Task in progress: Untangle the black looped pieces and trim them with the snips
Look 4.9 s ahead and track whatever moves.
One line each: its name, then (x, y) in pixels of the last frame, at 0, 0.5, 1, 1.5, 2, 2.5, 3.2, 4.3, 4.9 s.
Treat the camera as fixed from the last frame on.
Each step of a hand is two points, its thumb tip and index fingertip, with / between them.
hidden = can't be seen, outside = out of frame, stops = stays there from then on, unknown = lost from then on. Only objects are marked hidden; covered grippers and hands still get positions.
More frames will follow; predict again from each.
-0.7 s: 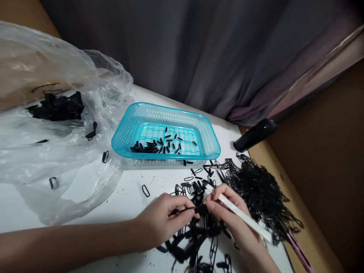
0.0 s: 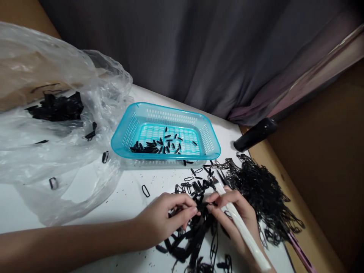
white craft knife: (238, 221) (245, 221) (227, 230) (237, 227) (247, 222) (249, 232) (238, 240) (224, 258) (222, 259)
tangled strip of black loops: (196, 231) (196, 228) (195, 236) (196, 232) (196, 231) (196, 231) (194, 233) (191, 236) (191, 237)
left hand: (196, 209)/(194, 220) (195, 202)/(191, 222) (197, 211)/(197, 223) (195, 211)/(192, 223) (193, 206)/(190, 220) (193, 207)/(190, 220) (191, 204)/(190, 217) (193, 203)/(190, 214) (191, 204)/(186, 212)
right hand: (210, 205)/(220, 211) (215, 213)/(221, 206) (202, 214)/(207, 216) (209, 221)/(211, 208) (219, 215)/(208, 209) (213, 218)/(204, 217) (207, 222)/(194, 213) (203, 225)/(193, 211) (202, 225)/(194, 210)

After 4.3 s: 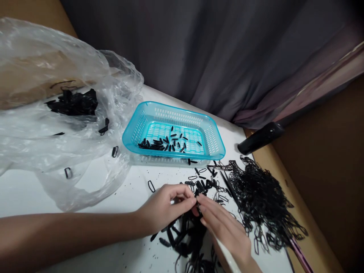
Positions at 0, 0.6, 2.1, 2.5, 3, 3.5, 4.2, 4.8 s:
white craft knife: (226, 253) (225, 254) (227, 258) (226, 261) (266, 233) (252, 222) (255, 245) (259, 244)
left hand: (197, 200)/(194, 210) (195, 201)/(190, 208) (195, 202)/(193, 210) (193, 204)/(193, 211) (192, 211)/(194, 220) (193, 210)/(195, 217) (191, 212)/(195, 220) (192, 214)/(195, 223)
right hand: (206, 222)/(198, 207) (205, 221)/(199, 206) (207, 223)/(198, 211) (209, 222)/(197, 211) (227, 209)/(220, 200) (216, 214)/(207, 212) (226, 227)/(213, 225) (220, 228)/(214, 229)

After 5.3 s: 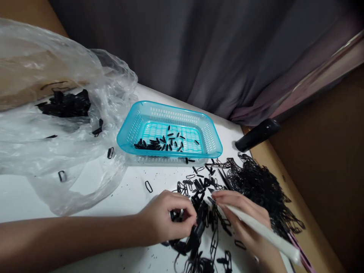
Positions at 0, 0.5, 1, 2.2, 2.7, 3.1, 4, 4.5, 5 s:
white craft knife: (255, 225) (256, 236) (250, 238) (231, 215) (233, 220) (235, 219) stops
left hand: (190, 220)/(194, 230) (191, 217)/(195, 228) (188, 218)/(193, 228) (190, 212)/(191, 224) (194, 216)/(190, 220) (198, 216)/(194, 205) (200, 212)/(196, 203) (197, 206)/(197, 203) (196, 204)/(197, 201)
right hand: (225, 209)/(216, 207) (216, 229)/(213, 230) (217, 220)/(209, 221) (204, 205)/(207, 203) (205, 210)/(211, 214) (206, 210)/(213, 207) (205, 208)/(212, 205) (205, 205)/(215, 206) (207, 203)/(215, 206)

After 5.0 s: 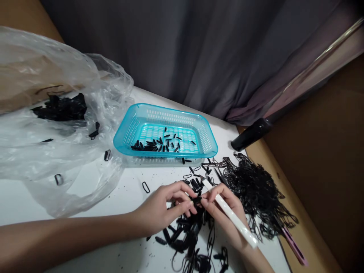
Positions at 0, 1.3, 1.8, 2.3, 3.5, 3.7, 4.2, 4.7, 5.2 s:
white craft knife: (229, 212) (222, 225) (228, 206) (228, 221) (232, 211) (233, 210) (248, 212) (227, 225) (218, 232)
tangled strip of black loops: (193, 225) (192, 232) (193, 227) (192, 233) (194, 232) (194, 232) (201, 232) (198, 234) (196, 237)
left hand: (192, 202)/(193, 200) (194, 219)/(188, 209) (200, 204)/(187, 206) (203, 224)/(188, 215) (202, 212)/(178, 202) (202, 215)/(178, 205) (199, 216)/(176, 209) (201, 218)/(188, 209) (202, 214)/(193, 217)
right hand: (202, 201)/(210, 204) (200, 205)/(212, 214) (208, 199)/(218, 201) (204, 199)/(212, 209) (204, 205)/(213, 204) (206, 208)/(215, 205) (216, 206)/(226, 204) (198, 210)/(202, 210) (197, 214)/(194, 219)

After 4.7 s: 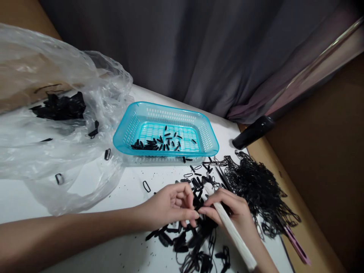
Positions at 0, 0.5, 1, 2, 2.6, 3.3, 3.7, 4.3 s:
white craft knife: (229, 224) (220, 232) (202, 238) (202, 207) stops
tangled strip of black loops: (200, 233) (198, 236) (190, 246) (194, 242) stops
pink-handled snips: (295, 243) (295, 243) (295, 243) (295, 243) (295, 243) (295, 243) (293, 234) (314, 260)
left hand: (202, 218)/(190, 209) (203, 213)/(195, 217) (193, 181)/(187, 190) (196, 187)/(195, 182) (199, 198)/(197, 187) (199, 201)/(197, 183) (198, 196)/(196, 179) (198, 198)/(196, 184)
right hand: (199, 209)/(204, 209) (198, 213)/(196, 218) (194, 225)/(189, 231) (257, 194)/(248, 184) (284, 228)/(285, 223) (324, 243)/(331, 238) (286, 229)/(286, 227) (305, 250)/(292, 244)

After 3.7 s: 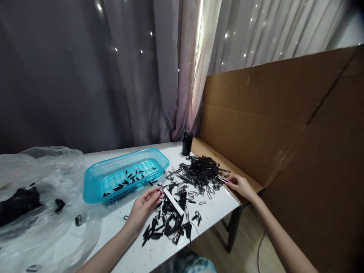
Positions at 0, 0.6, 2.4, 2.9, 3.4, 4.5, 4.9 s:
pink-handled snips: (225, 180) (229, 183) (162, 140) (157, 142) (157, 143) (158, 144) (157, 140)
left hand: (162, 193)/(161, 187) (161, 192)/(162, 189) (148, 137)/(149, 141) (147, 140)/(146, 143) stops
right hand: (226, 182)/(227, 181) (229, 182)/(229, 186) (156, 148)/(156, 145) (154, 150)/(154, 144) (153, 151)/(152, 143) (153, 152)/(149, 144) (153, 144)/(149, 143)

